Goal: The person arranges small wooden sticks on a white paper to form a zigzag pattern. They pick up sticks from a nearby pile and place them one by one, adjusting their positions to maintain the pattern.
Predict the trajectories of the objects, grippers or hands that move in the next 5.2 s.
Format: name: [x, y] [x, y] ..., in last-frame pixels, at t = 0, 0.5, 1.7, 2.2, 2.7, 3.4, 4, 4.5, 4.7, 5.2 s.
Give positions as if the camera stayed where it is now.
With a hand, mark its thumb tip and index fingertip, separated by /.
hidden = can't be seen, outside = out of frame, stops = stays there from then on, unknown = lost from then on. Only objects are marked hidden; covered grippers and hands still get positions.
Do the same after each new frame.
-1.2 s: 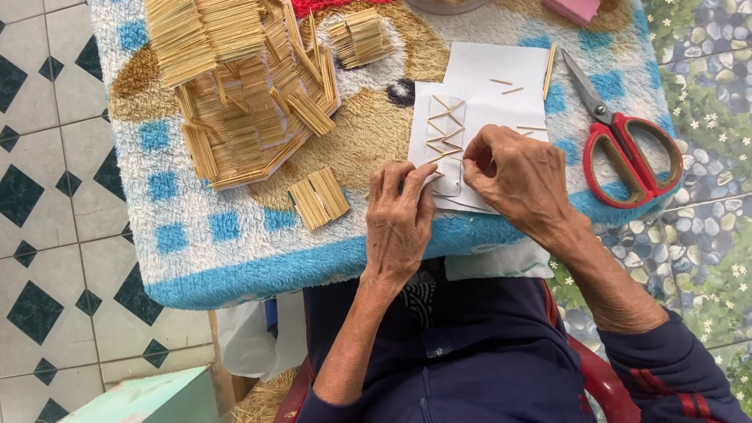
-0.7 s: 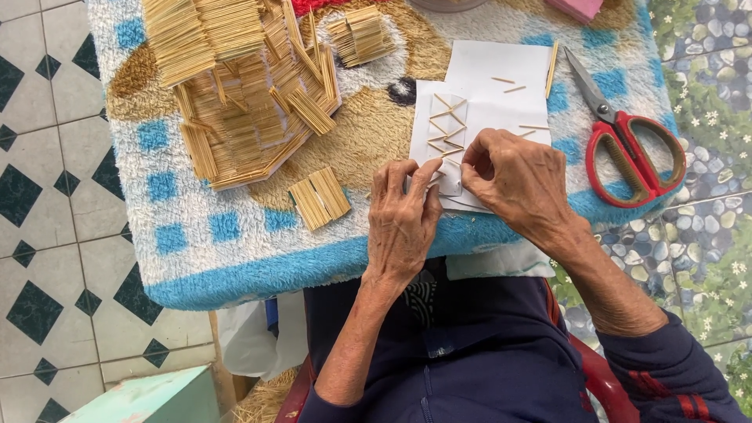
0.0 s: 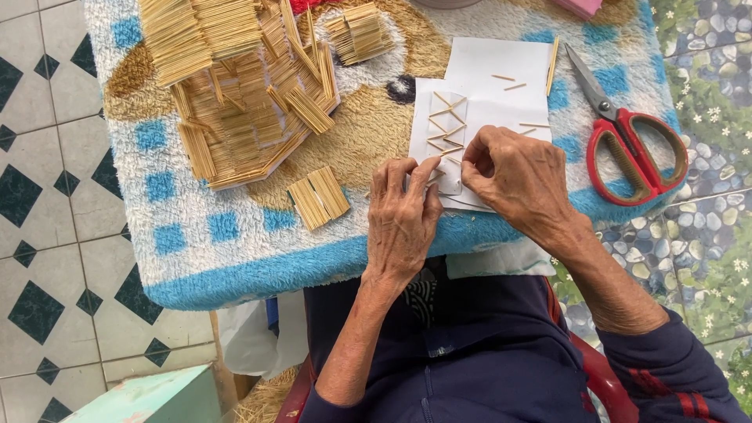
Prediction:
left hand: [428, 185]/[435, 160] [431, 186]/[435, 159] [447, 188]/[453, 159] [446, 188]/[452, 158] [446, 189]/[451, 157] [444, 187]/[452, 159] [442, 185]/[450, 159] [440, 185]/[450, 158] [430, 181]/[436, 148] [426, 181]/[432, 150]
right hand: [466, 165]/[474, 164] [465, 162]/[473, 162] [464, 163]/[474, 163] [487, 161]/[479, 155] stops

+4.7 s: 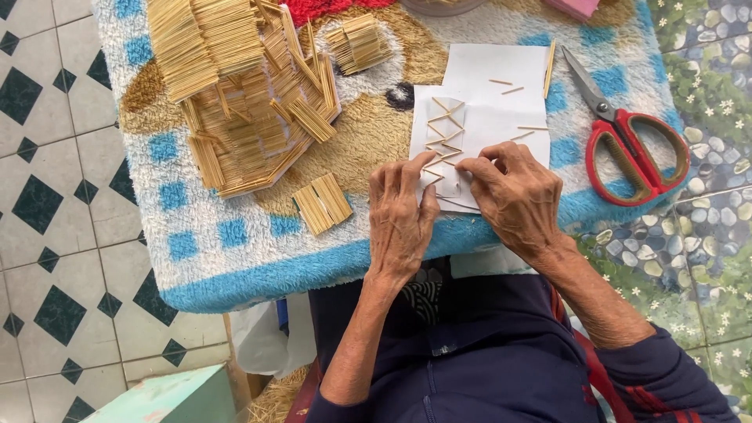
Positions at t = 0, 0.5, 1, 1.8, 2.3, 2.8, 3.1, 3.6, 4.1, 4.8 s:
short wooden stick: [501, 81] [501, 81] [501, 81] [501, 81] [501, 81] [501, 81] [502, 84] [483, 69] [464, 54] [464, 51]
left hand: [427, 187]/[432, 155] [424, 187]/[429, 157] [421, 187]/[428, 157] [414, 190]/[423, 160] [414, 189]/[421, 160] stops
right hand: [475, 170]/[461, 166] [479, 168]/[463, 164] [481, 166]/[467, 158] [478, 165]/[473, 161] [557, 92]/[559, 86] [521, 88]/[529, 86] [521, 81]/[530, 76] [470, 47]/[478, 45] [480, 52]/[482, 50] [483, 48]/[483, 47]

